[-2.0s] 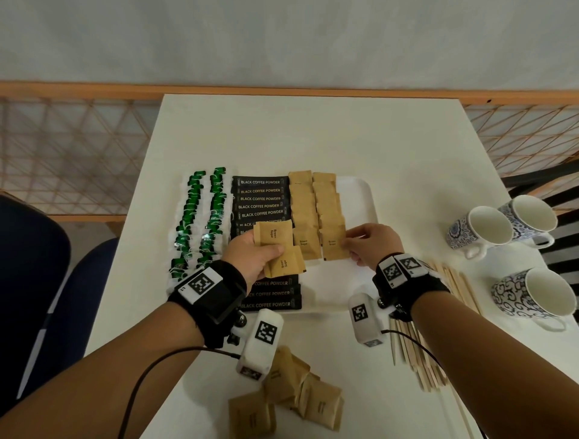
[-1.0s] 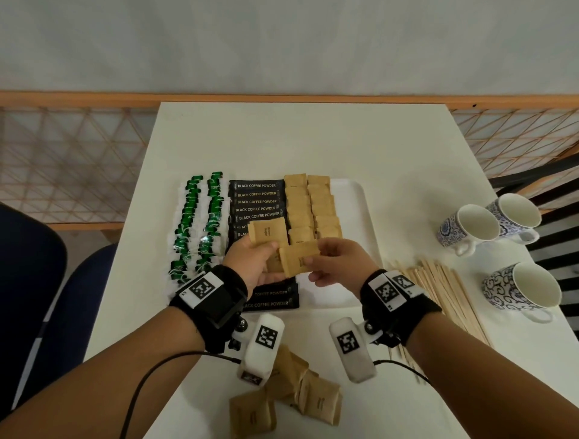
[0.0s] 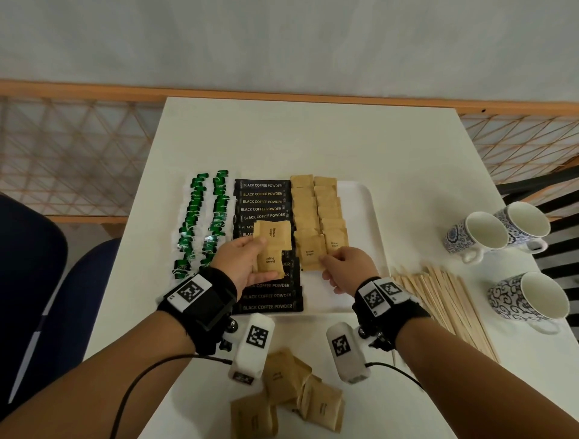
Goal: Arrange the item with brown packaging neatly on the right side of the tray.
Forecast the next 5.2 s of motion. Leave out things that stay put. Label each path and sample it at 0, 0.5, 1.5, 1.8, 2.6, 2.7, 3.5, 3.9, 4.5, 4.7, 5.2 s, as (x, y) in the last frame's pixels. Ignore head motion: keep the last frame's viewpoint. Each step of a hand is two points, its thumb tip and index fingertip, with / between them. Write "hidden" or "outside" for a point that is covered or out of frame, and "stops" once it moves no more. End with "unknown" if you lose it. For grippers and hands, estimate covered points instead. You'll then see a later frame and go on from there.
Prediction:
brown paper sachet: (273, 234) (275, 236) (349, 243) (348, 257) (336, 254) stops
brown paper sachet: (271, 262) (270, 264) (291, 263) (291, 252) (295, 252) (299, 252) (320, 274) (314, 272) (311, 267) stops
bunch of brown paper sachets: (288, 396) (288, 396) (288, 396) (288, 396) (288, 396) (288, 396) (288, 396) (288, 396) (288, 396) (286, 396) (292, 366)
left hand: (266, 238)/(270, 239) (269, 240)/(272, 243) (294, 272)/(300, 257) (291, 253)/(294, 241) (289, 257)/(293, 242) (292, 257)/(298, 243) (295, 255)/(298, 247) (303, 265)/(309, 262) (288, 332)/(289, 318) (275, 425)/(301, 339) (278, 364)/(285, 350)
right hand: (322, 255)/(323, 262) (320, 259)/(331, 268) (355, 237)/(354, 236) (352, 243)/(347, 239) (343, 233)/(344, 226) (333, 233)/(330, 228) (330, 270)/(330, 281) (325, 267)/(326, 268) (314, 372)/(314, 345) outside/(308, 361) (298, 400)/(313, 358)

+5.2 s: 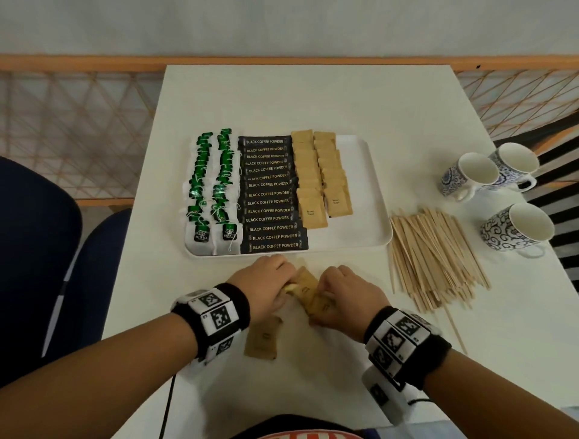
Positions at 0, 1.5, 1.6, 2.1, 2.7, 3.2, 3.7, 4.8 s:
bunch of brown paper sachets: (300, 297) (323, 279) (322, 279) (305, 244) (313, 221) (289, 207) (286, 204) (289, 208)
brown paper sachet: hidden hidden hidden (344, 236) (342, 225) (346, 208) (343, 209) hidden
left hand: (288, 291)/(293, 281) (320, 300)/(322, 257) (318, 298)/(316, 261) (312, 253)/(308, 240) (323, 221)/(326, 220) (297, 207)/(297, 206) (291, 202)/(291, 201) (301, 208)/(302, 207)
right hand: (307, 320)/(319, 287) (337, 267)/(330, 272) (337, 268)/(331, 270) (356, 239)/(354, 221) (347, 230)/(333, 212) (357, 204)/(355, 204) (350, 204)/(354, 207) (327, 198)/(333, 202)

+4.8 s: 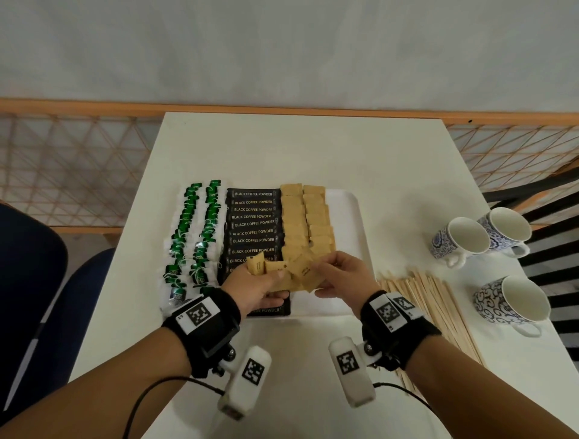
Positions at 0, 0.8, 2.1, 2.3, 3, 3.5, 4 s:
bunch of brown paper sachets: (271, 272) (267, 263) (289, 265) (295, 264) (279, 259) (299, 265) (294, 263)
brown paper sachet: (307, 270) (301, 285) stops
brown paper sachet: hidden hidden (324, 274) (324, 283) (329, 285) stops
left hand: (283, 272)/(285, 269) (268, 269)/(264, 260) (303, 270)/(304, 264) (322, 270)/(316, 270) (289, 272)/(287, 265) (309, 288)/(296, 259) (295, 278)/(293, 262)
right hand: (310, 263)/(316, 268) (308, 278)/(315, 280) (328, 278)/(331, 278) (325, 287)/(327, 283) (337, 275)/(339, 270) (341, 276)/(340, 272) (331, 270)/(326, 270)

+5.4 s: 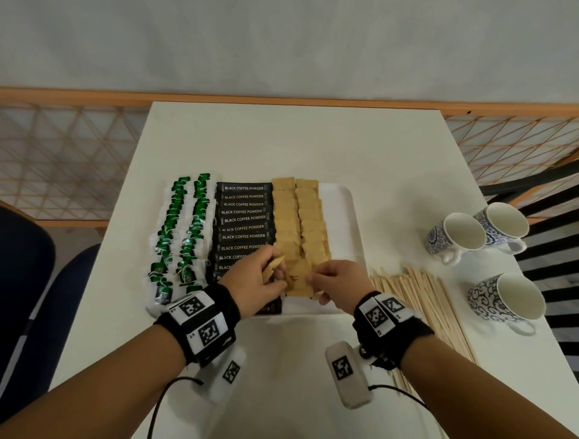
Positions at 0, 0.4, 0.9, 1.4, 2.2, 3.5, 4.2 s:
bunch of brown paper sachets: (273, 267) (287, 271) (298, 268) (291, 266) (279, 267) (254, 253) (294, 269)
brown paper sachet: hidden hidden hidden hidden (307, 285) (295, 295) (296, 302)
left hand: (285, 283)/(285, 270) (295, 291)/(286, 266) (302, 288)/(297, 259) (294, 268)/(306, 267) (297, 273)/(300, 265) (250, 257)/(265, 245) (280, 263)/(288, 246)
right hand: (306, 275)/(308, 280) (316, 281)/(325, 280) (318, 288)/(322, 283) (316, 269)/(315, 262) (325, 295)/(307, 270) (307, 283)/(303, 280) (316, 263)/(303, 257)

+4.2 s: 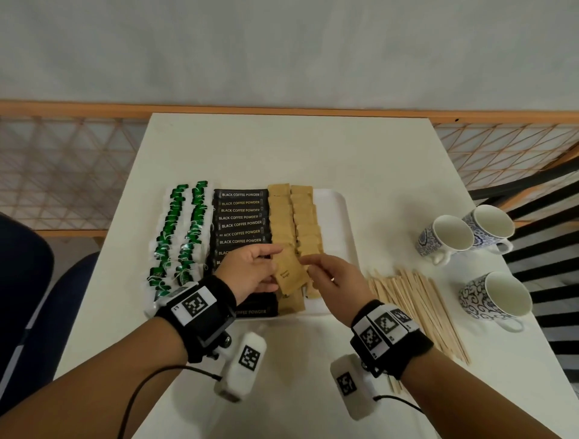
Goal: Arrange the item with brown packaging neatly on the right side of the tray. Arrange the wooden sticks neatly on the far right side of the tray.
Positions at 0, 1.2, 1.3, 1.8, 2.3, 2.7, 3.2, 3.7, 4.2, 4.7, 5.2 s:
bunch of brown paper sachets: (289, 271) (317, 293) stops
bunch of wooden sticks: (420, 310) (420, 310) (420, 310) (420, 310) (420, 310) (420, 310) (407, 325) (410, 317) (420, 340) (331, 384) (315, 404)
left hand: (276, 266)/(283, 249) (295, 300)/(294, 272) (296, 298)/(293, 265) (268, 271)/(270, 237) (266, 257)/(265, 225) (271, 269)/(282, 253) (337, 339)/(353, 341) (382, 340)/(391, 323) (418, 364)/(428, 352) (336, 416)/(309, 331) (279, 435)/(247, 344)
right hand: (310, 265)/(298, 259) (312, 304)/(324, 276) (311, 302)/(326, 268) (322, 288)/(322, 257) (328, 263)/(324, 240) (330, 288)/(327, 263) (396, 342)/(429, 305) (388, 355)/(420, 288) (428, 361)/(417, 313) (357, 399)/(323, 354) (381, 409)/(366, 327)

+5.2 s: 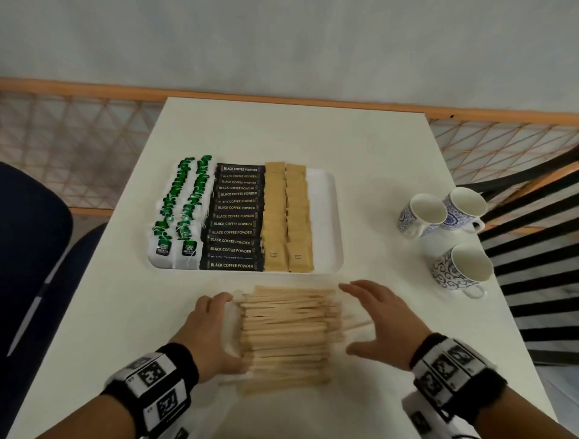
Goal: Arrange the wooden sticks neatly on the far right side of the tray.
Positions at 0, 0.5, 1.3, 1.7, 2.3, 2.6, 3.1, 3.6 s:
bunch of wooden sticks: (286, 337) (288, 337) (292, 337) (288, 327) (288, 311) (289, 308) (279, 301) (212, 274)
left hand: (254, 362)/(234, 290) (257, 346)/(255, 299) (284, 385)/(280, 283) (282, 351)/(285, 288) (277, 313)/(282, 298) (273, 305)/(282, 292) (277, 312)/(279, 292) (237, 285)/(239, 282)
right hand: (345, 349)/(338, 281) (350, 329)/(336, 296) (304, 373)/(300, 295) (293, 350)/(286, 291) (295, 320)/(288, 300) (296, 314)/(289, 292) (288, 300)/(291, 294) (178, 266)/(197, 263)

